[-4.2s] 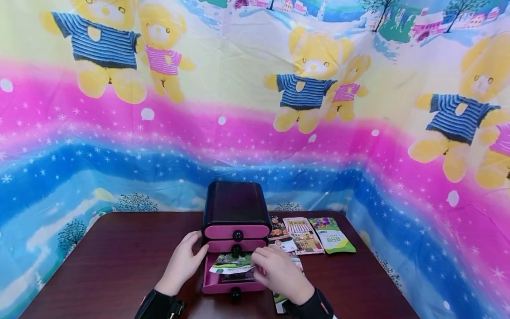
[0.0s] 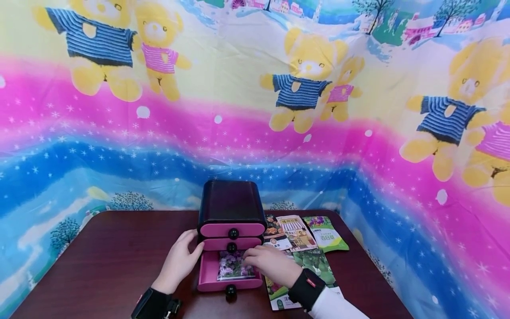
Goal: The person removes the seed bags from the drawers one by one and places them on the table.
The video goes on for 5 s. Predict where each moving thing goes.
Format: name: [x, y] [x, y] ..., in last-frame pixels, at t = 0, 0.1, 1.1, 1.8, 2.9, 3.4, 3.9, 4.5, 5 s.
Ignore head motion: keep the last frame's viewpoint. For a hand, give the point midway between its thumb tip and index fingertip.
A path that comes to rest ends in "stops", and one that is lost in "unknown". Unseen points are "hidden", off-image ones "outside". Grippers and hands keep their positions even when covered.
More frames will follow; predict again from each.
purple flower seed packet: [236, 266] [236, 266] [228, 267] [230, 266] [237, 264] [247, 260] [295, 253] [350, 256] [357, 257]
right hand: [248, 268] [246, 269] [237, 271] [244, 270] [252, 261] [266, 255] [307, 243] [365, 247] [378, 256]

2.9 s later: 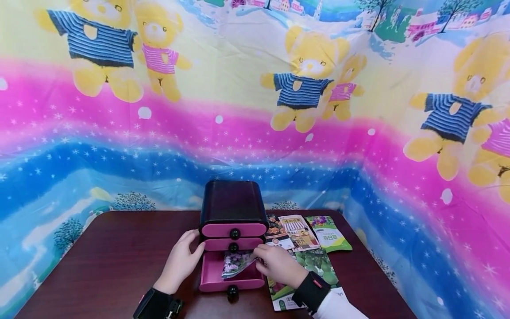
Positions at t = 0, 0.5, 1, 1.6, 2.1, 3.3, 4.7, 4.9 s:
purple flower seed packet: [238, 264] [249, 260] [296, 253] [353, 256] [360, 257] [355, 274] stops
right hand: [254, 262] [268, 255] [309, 243] [368, 248] [382, 257] [377, 292] [288, 266] [261, 274]

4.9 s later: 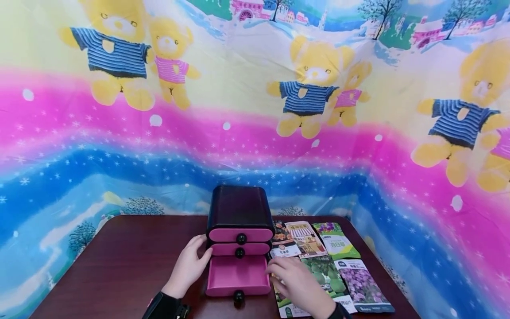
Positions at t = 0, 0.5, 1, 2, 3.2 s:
pink drawer with black knob: [238, 277] [237, 277] [238, 277] [238, 274] [238, 264]
right hand: [267, 279] [237, 301] [237, 303] [234, 298] [234, 275]

